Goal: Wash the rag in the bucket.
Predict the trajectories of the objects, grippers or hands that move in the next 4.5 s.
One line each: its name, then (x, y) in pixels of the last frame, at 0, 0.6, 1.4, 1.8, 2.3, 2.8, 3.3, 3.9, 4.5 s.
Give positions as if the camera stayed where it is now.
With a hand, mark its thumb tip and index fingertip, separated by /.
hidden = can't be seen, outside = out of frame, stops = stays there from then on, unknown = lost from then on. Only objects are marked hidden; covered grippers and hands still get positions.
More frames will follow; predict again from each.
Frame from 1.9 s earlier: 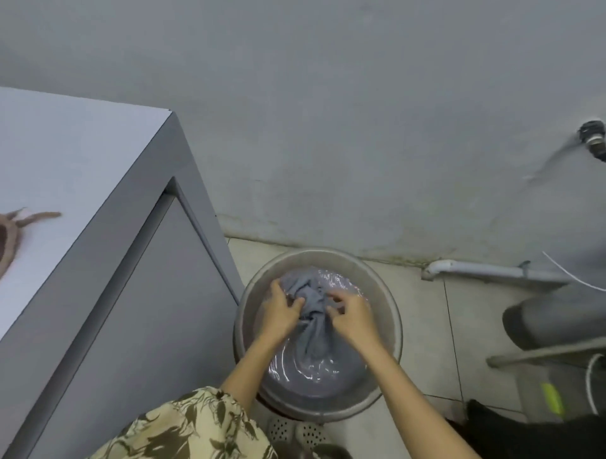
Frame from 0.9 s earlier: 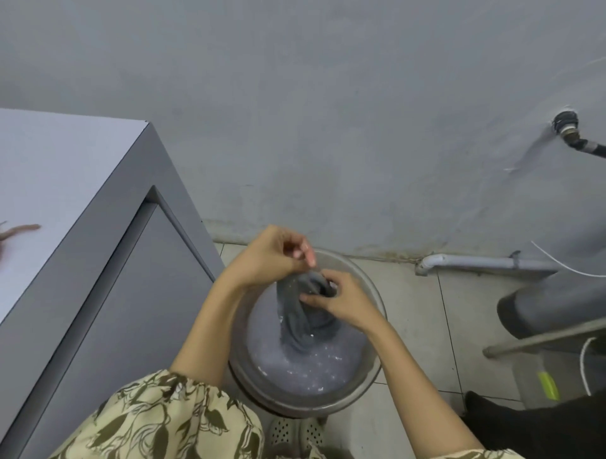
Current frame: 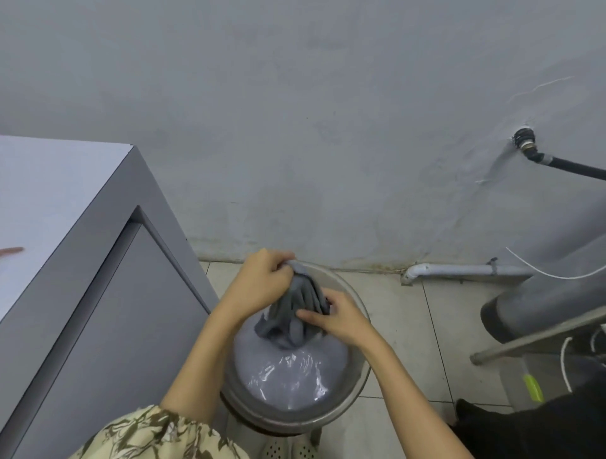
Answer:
gray rag: (294, 308) (297, 312) (290, 310) (286, 306) (296, 324) (294, 299) (289, 306) (293, 324) (286, 317)
left hand: (286, 266)/(288, 283) (282, 304)/(285, 280) (270, 316)/(272, 314) (271, 286)/(283, 270) (275, 327)/(278, 311) (306, 262)/(305, 270) (293, 268)/(289, 272) (272, 317)/(272, 311) (298, 307)/(294, 284)
right hand: (292, 310)/(299, 306) (310, 303)/(310, 289) (292, 311)/(305, 292) (307, 308)/(305, 295) (315, 338)/(309, 324) (299, 310)/(302, 313) (313, 298)/(305, 298) (319, 337)/(310, 314) (295, 300)/(302, 303)

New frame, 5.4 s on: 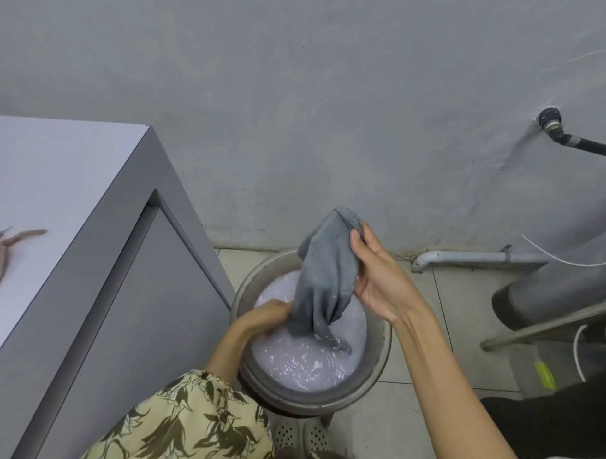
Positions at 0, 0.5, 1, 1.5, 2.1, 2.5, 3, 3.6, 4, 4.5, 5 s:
gray rag: (327, 276) (306, 311) (311, 312) (324, 280) (304, 316) (309, 305) (316, 295) (304, 265) (306, 312) (302, 303) (322, 293)
left hand: (296, 303)/(300, 313) (291, 303)/(283, 282) (292, 295)/(283, 299) (294, 277)/(299, 264) (291, 301)/(287, 299) (276, 292)/(282, 279) (310, 258)/(299, 271) (284, 203)/(297, 217) (291, 320)/(288, 314) (315, 283)/(311, 290) (304, 278)/(293, 276)
right hand: (347, 231)/(335, 214) (317, 311)/(318, 284) (331, 315)/(319, 306) (350, 248)/(343, 235) (318, 327)/(308, 306) (329, 307)/(320, 295) (333, 311)/(336, 303) (327, 263)/(335, 262) (313, 318)/(310, 307) (300, 309)/(310, 277) (320, 268)/(315, 267)

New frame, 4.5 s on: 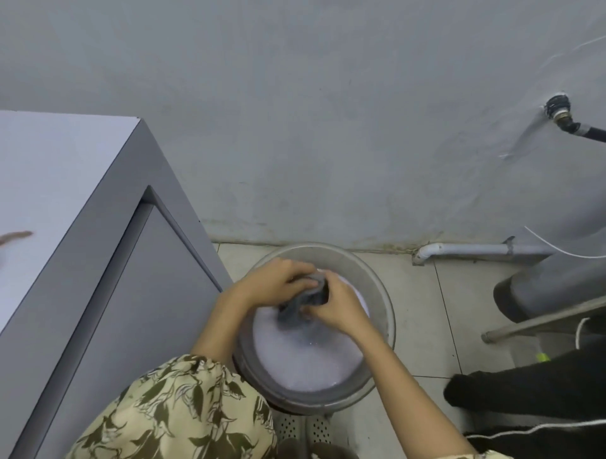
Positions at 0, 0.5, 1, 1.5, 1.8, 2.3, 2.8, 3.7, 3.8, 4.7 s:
gray rag: (303, 301) (323, 291) (338, 286) (339, 298) (327, 301) (317, 305) (323, 306) (309, 293) (304, 294) (320, 303)
left hand: (317, 281)/(312, 288) (305, 275)/(294, 274) (300, 297)/(291, 317) (281, 277)/(279, 291) (271, 243)/(280, 261) (275, 251)/(262, 227) (258, 273)/(263, 273) (304, 261)/(313, 267) (299, 256)/(311, 261) (285, 304)/(293, 292)
right hand: (301, 307)/(311, 274) (322, 268)/(317, 265) (359, 242)/(343, 233) (367, 257)/(360, 256) (377, 288)/(368, 286) (383, 278)/(387, 268) (383, 305)/(384, 303) (321, 290)/(330, 281) (326, 291)/(334, 288) (341, 280)/(336, 280)

